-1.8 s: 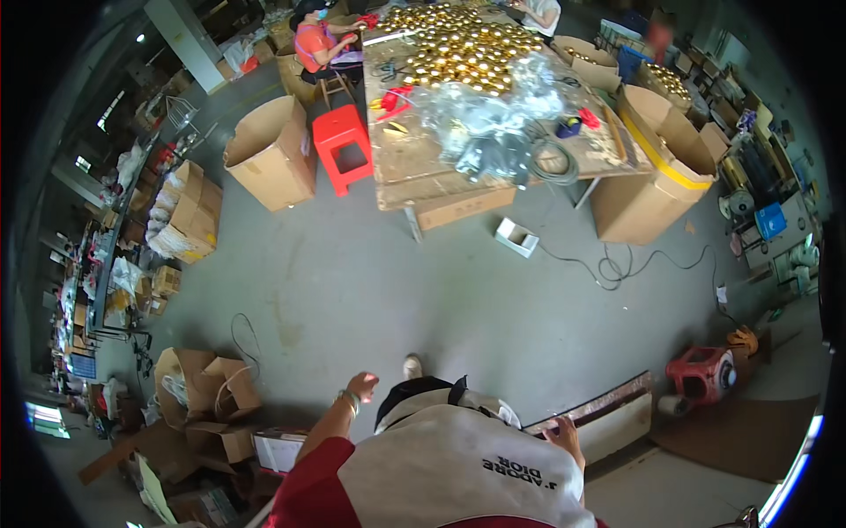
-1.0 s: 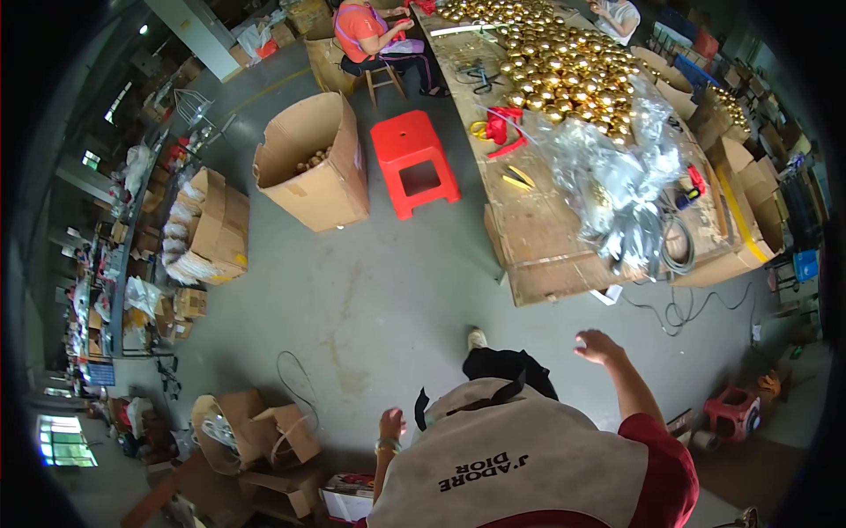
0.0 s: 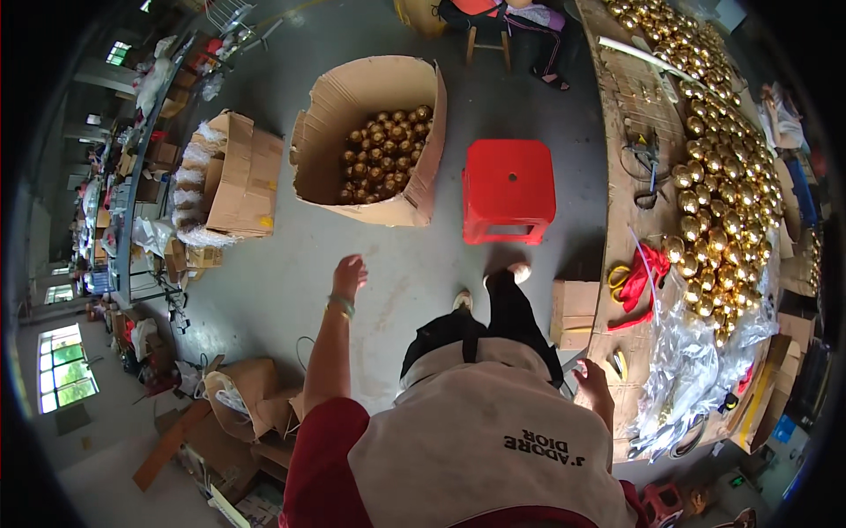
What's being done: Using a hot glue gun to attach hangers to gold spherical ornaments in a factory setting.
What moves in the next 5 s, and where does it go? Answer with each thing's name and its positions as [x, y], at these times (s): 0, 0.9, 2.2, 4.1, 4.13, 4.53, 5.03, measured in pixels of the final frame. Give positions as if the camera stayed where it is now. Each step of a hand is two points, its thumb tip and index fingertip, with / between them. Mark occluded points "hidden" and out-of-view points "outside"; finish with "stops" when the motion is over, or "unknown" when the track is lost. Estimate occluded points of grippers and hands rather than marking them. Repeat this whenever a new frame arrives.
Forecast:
hot glue gun: [644, 145] [644, 145] [644, 145] [650, 159] [650, 159] [651, 138] [625, 131]
gold ball ornament: hidden hidden hidden [606, 53] [602, 56] [603, 88] [623, 112]
left hand: [358, 255]/[360, 255] [431, 193]/[430, 191] [599, 144]/[589, 147] [602, 50]/[614, 44] [598, 54]/[610, 48] [598, 97]/[612, 83] [616, 121]/[634, 110]
right hand: [571, 370]/[578, 359] [570, 338]/[576, 335] [583, 289]/[589, 290] [632, 157]/[635, 175] [634, 157]/[637, 175] [630, 139]/[635, 144] [608, 139]/[612, 148]

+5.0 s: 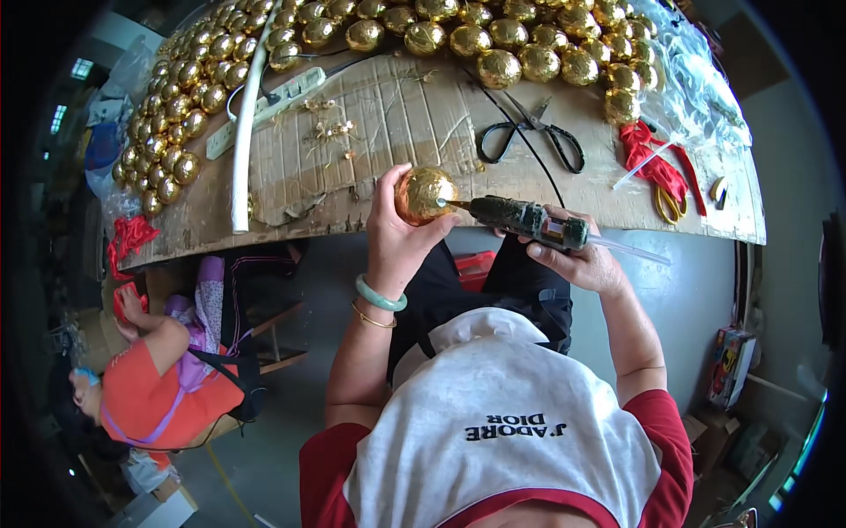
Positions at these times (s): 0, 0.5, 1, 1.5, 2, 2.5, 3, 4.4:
hot glue gun: [526, 220] [508, 209] [510, 207] [510, 194] [473, 145] stops
gold ball ornament: [426, 197] [420, 182] [419, 183] [416, 185] [378, 227] [377, 230] [377, 216] [470, 216]
small gold hanger cap with loop: [426, 75] [426, 75] [426, 75] [426, 75] [426, 75] [426, 75] [431, 83] [523, 207]
left hand: [457, 215]/[408, 167] [448, 204]/[402, 154] [445, 205]/[400, 155] [438, 205]/[397, 159] [396, 248]/[364, 203] [394, 253]/[363, 207] [392, 240]/[362, 192] [422, 224]/[463, 170]
right hand: [526, 250]/[531, 234] [511, 232]/[522, 210] [518, 233]/[536, 214] [517, 223]/[520, 212] [481, 151]/[482, 173] [447, 75]/[435, 72] [443, 83]/[439, 84] [519, 219]/[523, 211]

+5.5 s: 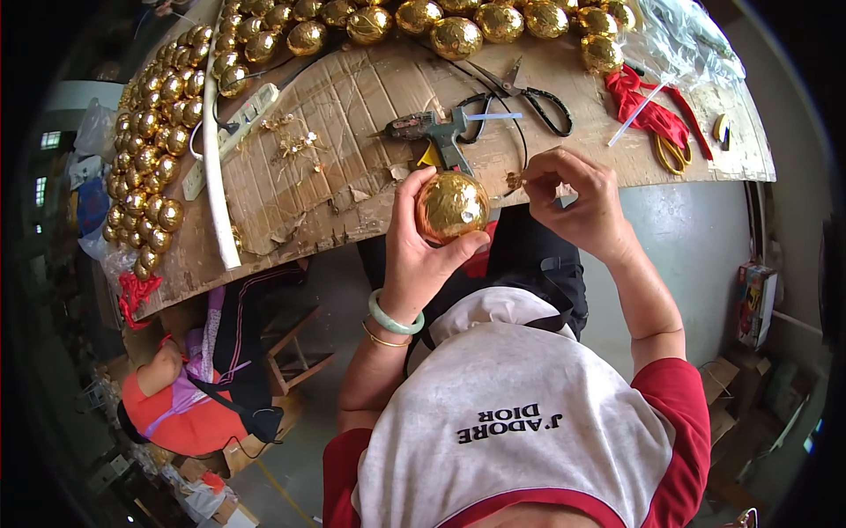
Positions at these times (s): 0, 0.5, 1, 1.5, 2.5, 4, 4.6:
small gold hanger cap with loop: [513, 181] [487, 221] [473, 227] [471, 221] [483, 219] [490, 202] [498, 210]
left hand: [484, 236]/[434, 169] [492, 237]/[435, 173] [490, 240]/[437, 179] [490, 236]/[435, 179] [493, 231]/[434, 173] [436, 235]/[428, 155] [480, 247]/[451, 165]
right hand: [536, 187]/[529, 177] [509, 215]/[505, 208] [496, 230]/[488, 221] [488, 229]/[483, 217] [490, 235]/[496, 204] [492, 208]/[500, 190] [483, 235]/[473, 200]

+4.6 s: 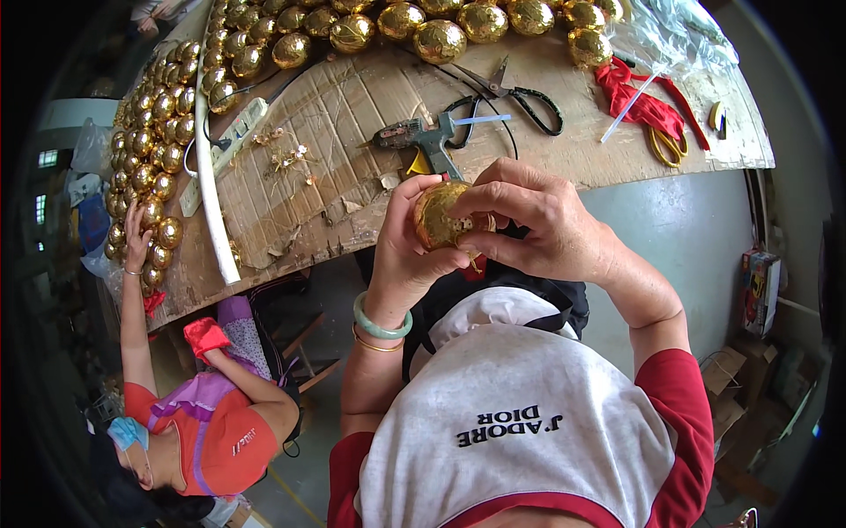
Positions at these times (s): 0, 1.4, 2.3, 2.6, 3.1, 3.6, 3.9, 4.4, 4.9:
gold ball ornament: [449, 218] [438, 216] [401, 11] outside hidden hidden hidden hidden hidden
gold ball ornament: [172, 158] [172, 158] [172, 158] [172, 158] [172, 158] [172, 158] [172, 147] [172, 128] [295, 224]
left hand: [466, 259]/[436, 174] [486, 237]/[413, 186] [390, 248]/[362, 214] [388, 261]/[375, 242] [288, 231]/[280, 218] [186, 145]/[175, 140] [197, 109]/[186, 126] [178, 132]/[159, 129] [320, 235]/[268, 211]
right hand: [470, 246]/[457, 211] [479, 221]/[480, 199] [403, 36]/outside unknown

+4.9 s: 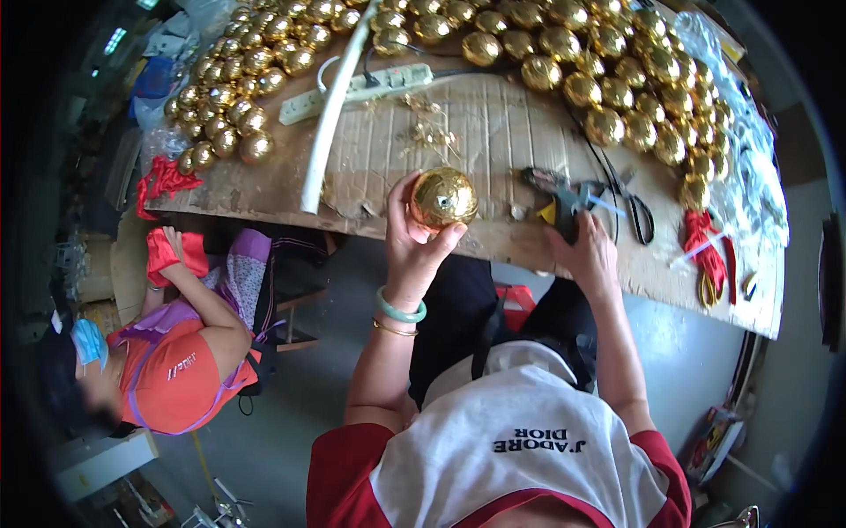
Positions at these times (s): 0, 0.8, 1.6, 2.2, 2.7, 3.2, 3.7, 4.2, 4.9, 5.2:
hot glue gun: [562, 195] [602, 272] [609, 278] [612, 277] [588, 214] [573, 193] stops
gold ball ornament: [443, 199] [510, 227] [524, 226] [527, 224] [493, 239] [449, 268] [443, 282] [449, 274] [526, 268] [536, 269]
small gold hanger cap with loop: [445, 169] [445, 169] [445, 169] [445, 169] [445, 169] [445, 169] [447, 170] [478, 140] [568, 268] [572, 264]
left hand: [464, 224]/[417, 171] [530, 259]/[489, 196] [544, 259]/[504, 193] [548, 257]/[506, 191] [512, 270]/[471, 211] [467, 292]/[428, 245] [459, 309]/[421, 259] [460, 302]/[425, 248] [506, 281]/[532, 232] [519, 283]/[541, 231]
right hand: [551, 230]/[577, 219] [588, 305]/[580, 279] [591, 309]/[591, 280] [594, 306]/[601, 283] [586, 226]/[568, 224] [578, 205]/[583, 208] [459, 160]/[445, 166] [486, 144]/[485, 145] [569, 274]/[571, 261] [572, 271]/[573, 261]

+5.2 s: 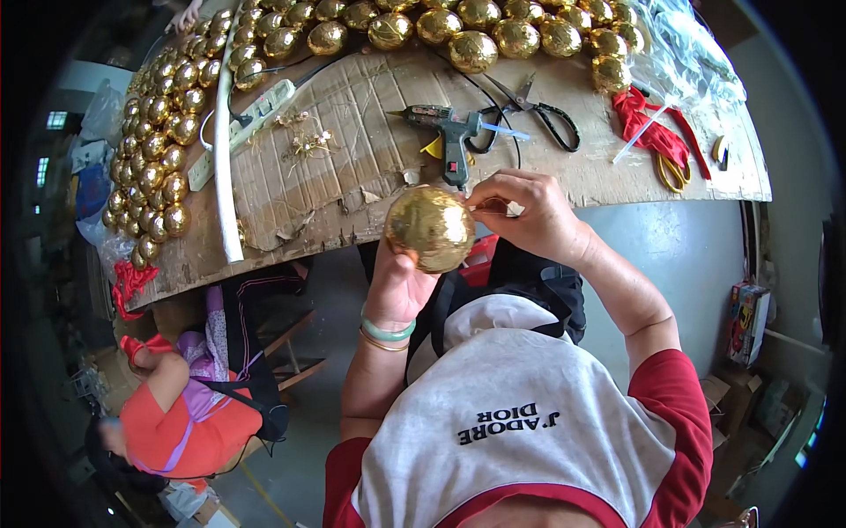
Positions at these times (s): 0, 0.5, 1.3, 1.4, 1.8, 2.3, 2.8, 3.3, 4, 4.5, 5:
gold ball ornament: [430, 230] [453, 215] [451, 220] [450, 222] [458, 230] [454, 228] stops
small gold hanger cap with loop: [472, 207] [490, 203] [475, 218] [475, 219] [490, 229] [483, 222] [482, 222] [475, 225] stops
left hand: [400, 255]/[429, 186] [484, 241]/[436, 181] [485, 249]/[432, 187] [486, 250]/[433, 188] [492, 262]/[443, 193] [488, 257]/[442, 194] stops
right hand: [481, 213]/[475, 202] [515, 211]/[509, 194] [506, 222]/[495, 207] [506, 223]/[495, 209] [506, 231]/[501, 219] [495, 229]/[493, 213] [488, 220]/[485, 214] [481, 228]/[480, 218] [483, 238]/[478, 217] [487, 236]/[477, 219] [484, 236]/[473, 204]

